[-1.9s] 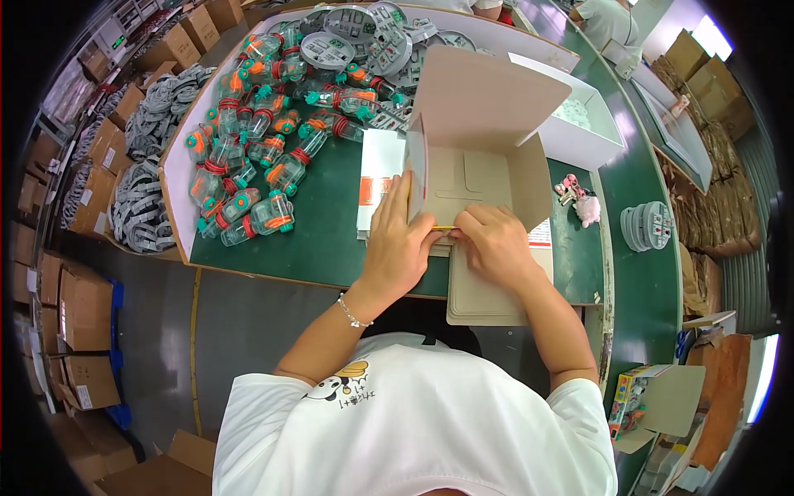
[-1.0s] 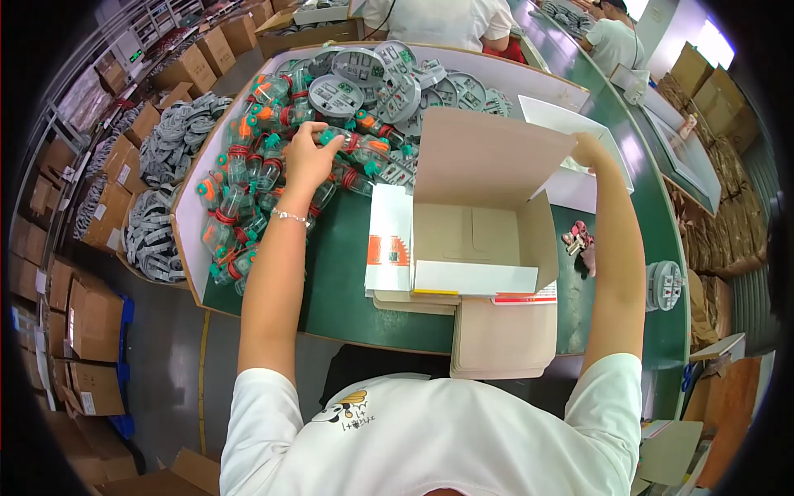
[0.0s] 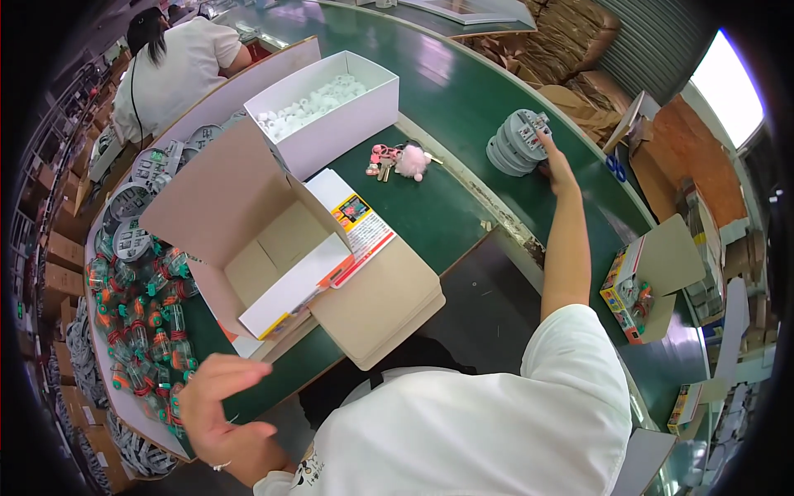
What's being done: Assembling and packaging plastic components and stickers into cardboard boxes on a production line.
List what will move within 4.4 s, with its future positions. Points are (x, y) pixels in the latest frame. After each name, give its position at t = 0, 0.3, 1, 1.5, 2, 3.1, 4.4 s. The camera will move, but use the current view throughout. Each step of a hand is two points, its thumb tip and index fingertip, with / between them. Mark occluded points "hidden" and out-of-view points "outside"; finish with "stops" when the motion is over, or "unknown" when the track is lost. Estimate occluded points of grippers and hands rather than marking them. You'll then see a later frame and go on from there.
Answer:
stack of gray plastic discs: (519, 143) (504, 149) (503, 142) (541, 94) (38, 351) hidden hidden
gray round plastic base: hidden hidden hidden hidden hidden (173, 211) (75, 354)
left hand: (276, 425)/(243, 367) (467, 356)/(479, 296) (515, 154)/(469, 144) (571, 136)/(493, 51) (47, 248)/(65, 207) (194, 211)/(158, 204) (71, 324)/(48, 300)
right hand: (542, 130)/(531, 140) (515, 135)/(511, 142) (510, 138)/(510, 134) (576, 101)/(539, 73) (69, 157)/(87, 102) (326, 122)/(327, 110) (134, 317)/(103, 302)

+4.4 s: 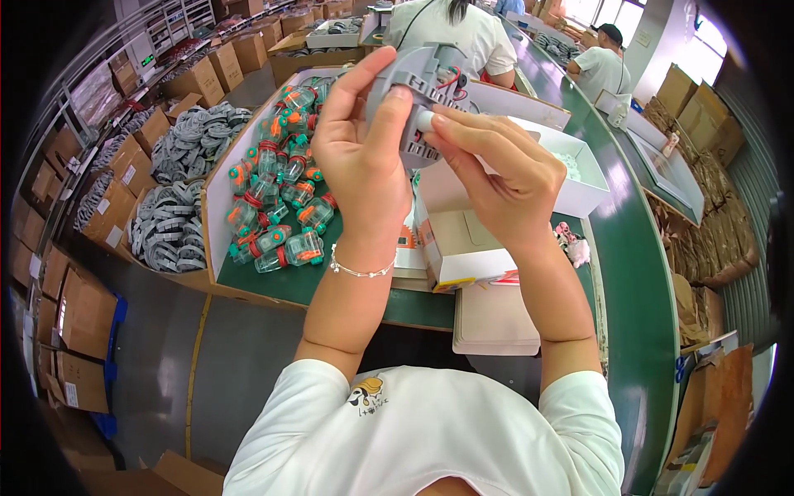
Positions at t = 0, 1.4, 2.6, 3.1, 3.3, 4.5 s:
printed cardboard toy box: (469, 239) (469, 239) (468, 227) (653, 298) (657, 333) (649, 317)
gray round plastic base: (419, 105) (444, 231) (453, 235) (636, 284) (640, 320) hidden
gray round plastic base: hidden hidden hidden (485, 170) (485, 170) (469, 111)
small white plastic cap: (424, 120) (451, 233) (455, 236) hidden hidden hidden
clear, teal and orange toy parts: hidden (348, 160) (496, 222) (640, 319) (642, 353) (641, 402)
left hand: (400, 91)/(383, 55) (365, 187)/(367, 167) (506, 297)/(508, 256) (393, 161)/(361, 127) (400, 160)/(363, 125) (404, 154)/(389, 119)
right hand: (435, 151)/(444, 120) (445, 259)/(449, 202) (527, 237)/(525, 246) (652, 343)/(649, 346) (650, 367)/(650, 373) (480, 112)/(484, 101)

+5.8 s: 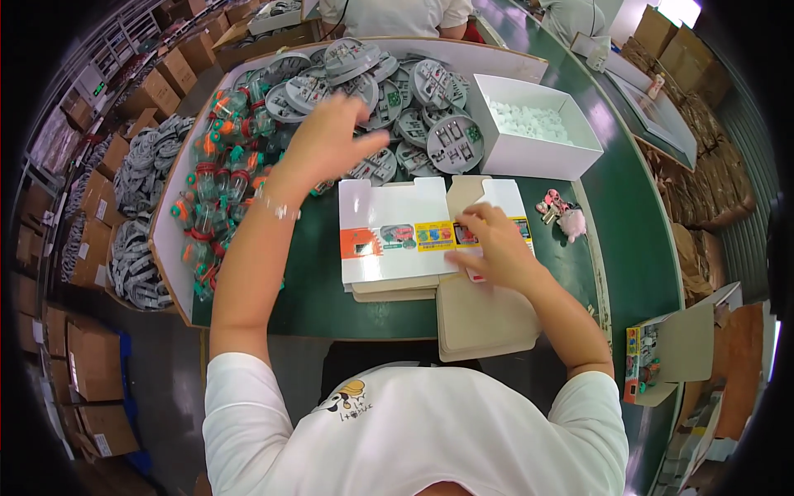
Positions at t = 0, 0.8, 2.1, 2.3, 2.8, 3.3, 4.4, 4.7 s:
printed cardboard toy box: (434, 236) (409, 231) (439, 232) (439, 226) (441, 233) (442, 232) (409, 201) (414, 209)
left hand: (380, 148)/(360, 120) (350, 256)/(352, 203) (402, 266)/(403, 216) (390, 260)/(398, 209) (395, 255)/(404, 179) (415, 284)/(423, 211) (389, 258)/(382, 247) (386, 255)/(375, 256)
right hand: (452, 260)/(456, 225) (478, 184)/(483, 190) (509, 239)/(518, 197) (499, 216)/(513, 166) (479, 232)/(490, 168) (442, 213)/(456, 195) (401, 265)/(401, 258) (412, 269)/(410, 255)

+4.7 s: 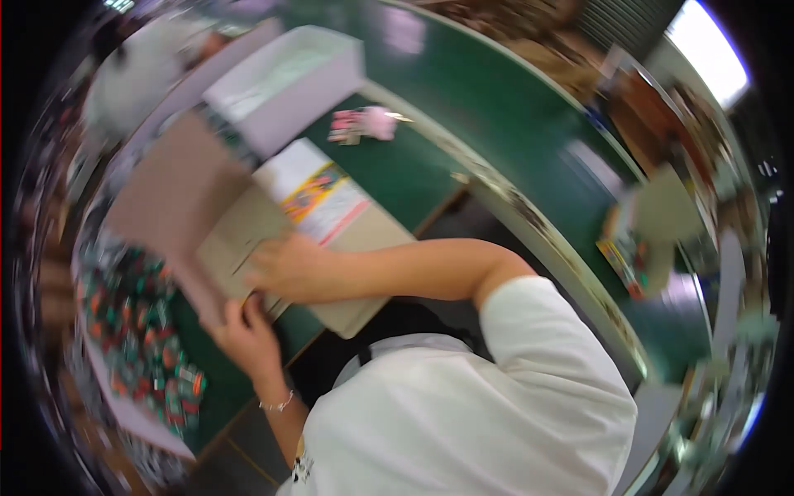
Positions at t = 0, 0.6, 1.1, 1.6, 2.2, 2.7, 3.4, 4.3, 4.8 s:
gray round plastic base: hidden (162, 257) (186, 225) (164, 229) (114, 309) (155, 289) (172, 283) (234, 266) (229, 267)
small white plastic cap: hidden hidden hidden hidden (173, 122) (182, 275) (175, 264) (237, 259) (232, 265)
clear, teal and orange toy parts: hidden hidden hidden hidden hidden (141, 378) (141, 378) (141, 341) (99, 369)
left hand: (246, 297)/(242, 303) (147, 256)/(136, 252) (206, 232)/(181, 239) (161, 225)/(157, 221) (104, 349)/(103, 332) (148, 322)/(144, 306) (152, 323)/(156, 303) (170, 307)/(149, 307) (206, 261)/(173, 252)
right hand: (273, 290)/(262, 280) (244, 257)/(228, 245) (279, 87)/(286, 77) (308, 86)/(304, 84) (183, 126)/(179, 111) (193, 277)/(178, 258) (219, 304)/(182, 259) (251, 301)/(219, 226) (250, 174)/(257, 128)

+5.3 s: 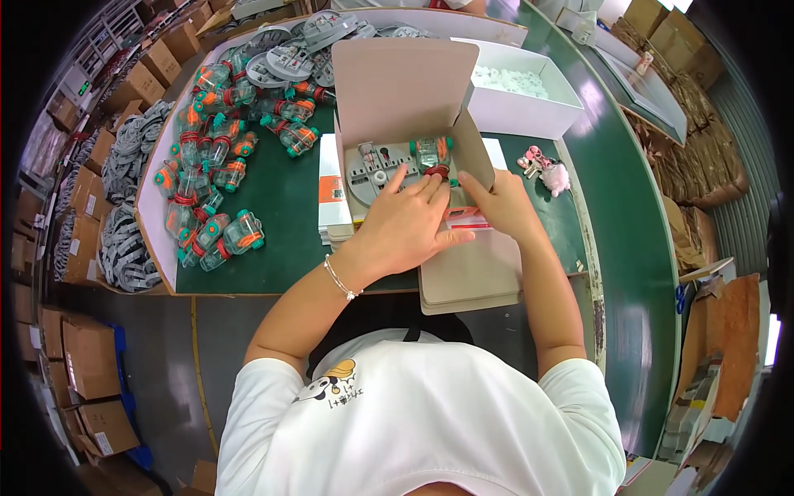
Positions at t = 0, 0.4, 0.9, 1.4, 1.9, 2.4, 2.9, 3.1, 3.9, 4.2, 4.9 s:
printed cardboard toy box: (409, 167) (523, 147) (645, 245) (663, 317) stops
printed cardboard toy box: (333, 186) (410, 183) (416, 184) (411, 188) (367, 120) (398, 162) (414, 173) (418, 178) (410, 188) (405, 186) (440, 96)
gray round plastic base: (378, 174) (495, 149) (627, 233) (653, 243) stops
clear, teal and orange toy parts: (433, 159) (530, 152) (634, 265) (661, 280) stops
left hand: (454, 232)/(445, 192) (345, 181)/(313, 157) (354, 204)/(318, 169) (338, 218)/(331, 158) (327, 179)/(270, 117) (351, 191)/(302, 148) (342, 217)/(331, 165) (363, 225)/(372, 169) (356, 220)/(371, 139) (380, 249)/(385, 164) (425, 228)/(341, 135)
right hand: (466, 171)/(469, 181) (580, 187)/(571, 198) (644, 280)/(646, 293) (465, 176)/(465, 159) (478, 191)/(497, 177) (452, 192)/(474, 135) (472, 204)/(499, 128) (480, 213)/(499, 132) (455, 189)/(452, 158) (417, 183)/(428, 165) (432, 183)/(462, 146)

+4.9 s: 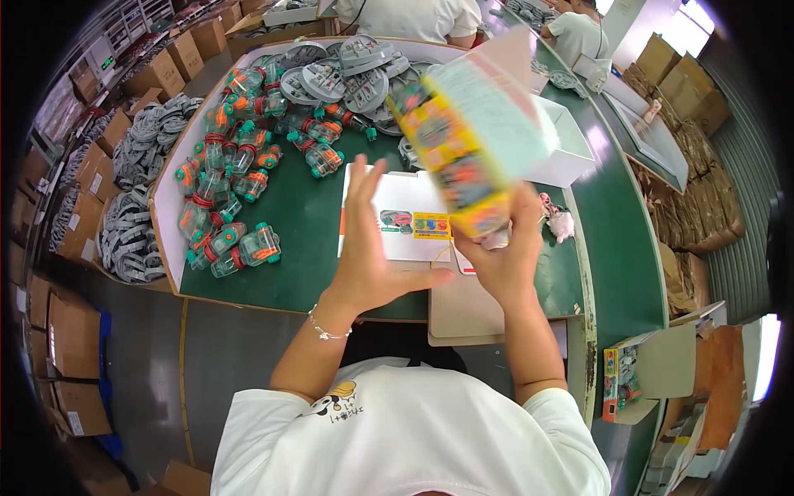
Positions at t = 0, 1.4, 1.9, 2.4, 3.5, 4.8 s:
printed cardboard toy box: (474, 143) (445, 200) stops
gray round plastic base: (323, 82) (324, 84) (322, 69) (387, 139) (417, 212) (405, 202)
small white plastic cap: hidden hidden hidden (419, 130) (417, 208) (410, 201)
clear, teal and orange toy parts: (320, 156) (320, 156) (320, 156) hidden (325, 160) (466, 202)
left hand: (447, 266)/(381, 168) (335, 106)/(311, 70) (335, 94)/(302, 43) (408, 186)/(373, 87) (325, 151)/(304, 143) (470, 264)/(475, 230)
right hand: (458, 224)/(487, 192) (515, 139)/(520, 135) (516, 137)/(515, 133) (434, 138)/(433, 107) (417, 253)/(416, 175) (517, 217)/(498, 210)

